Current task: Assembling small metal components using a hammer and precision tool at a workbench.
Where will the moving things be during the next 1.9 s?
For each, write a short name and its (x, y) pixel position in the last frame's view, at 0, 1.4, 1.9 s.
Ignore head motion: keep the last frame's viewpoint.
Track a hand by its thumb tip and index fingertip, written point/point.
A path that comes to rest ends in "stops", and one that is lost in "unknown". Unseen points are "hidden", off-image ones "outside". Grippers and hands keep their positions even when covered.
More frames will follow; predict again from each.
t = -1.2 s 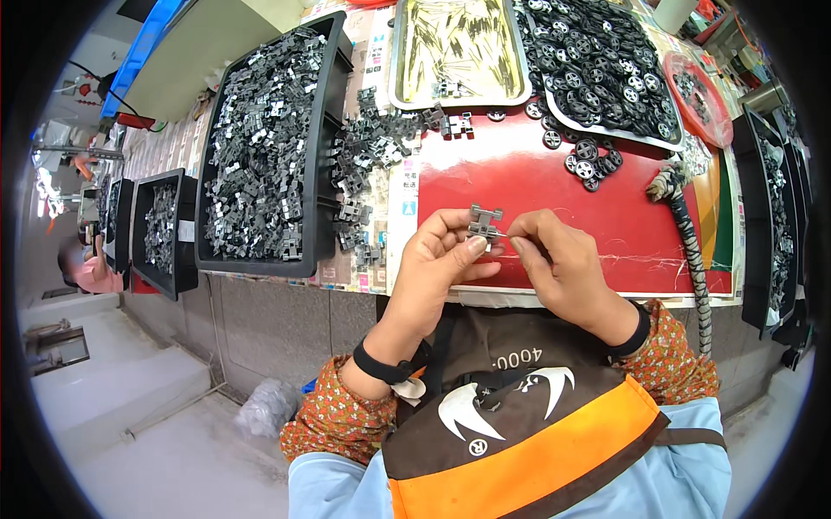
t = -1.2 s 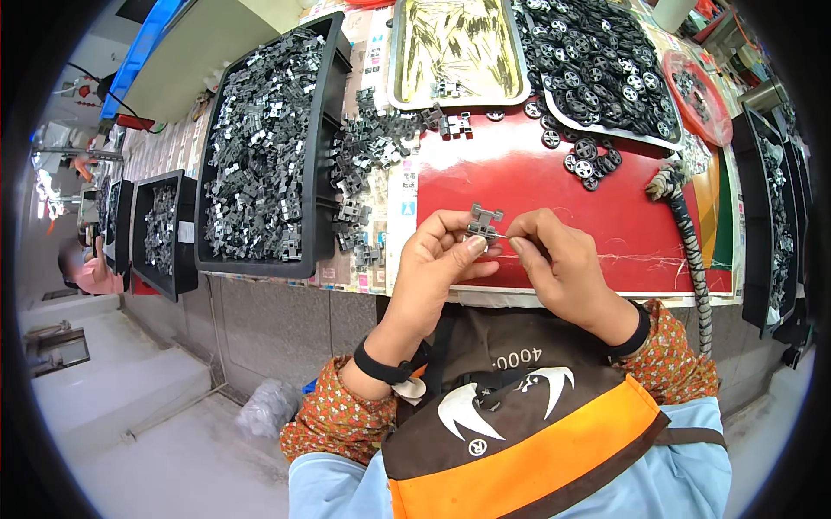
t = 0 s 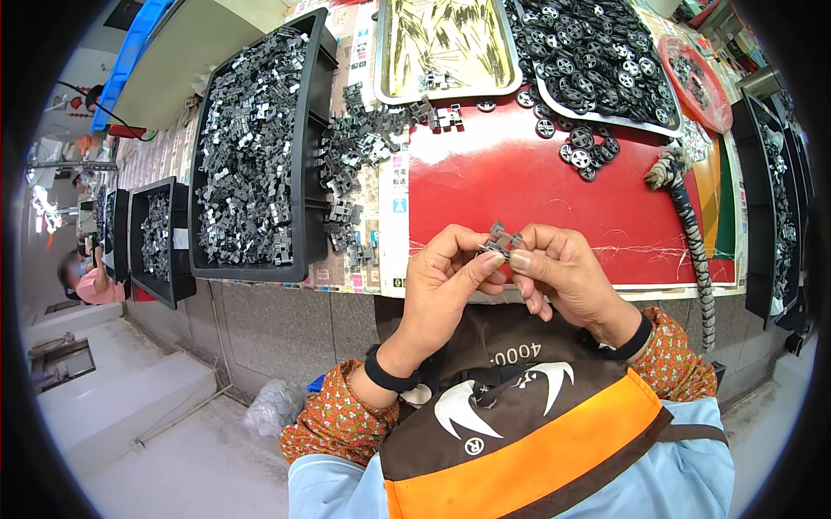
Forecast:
small gray metal chassis bracket: (500, 241) (505, 181) (505, 181)
left hand: (491, 255)/(490, 248) (503, 198)/(496, 190) (500, 200)/(493, 191)
right hand: (515, 253)/(515, 262) (578, 217)/(578, 205) (579, 222)/(579, 211)

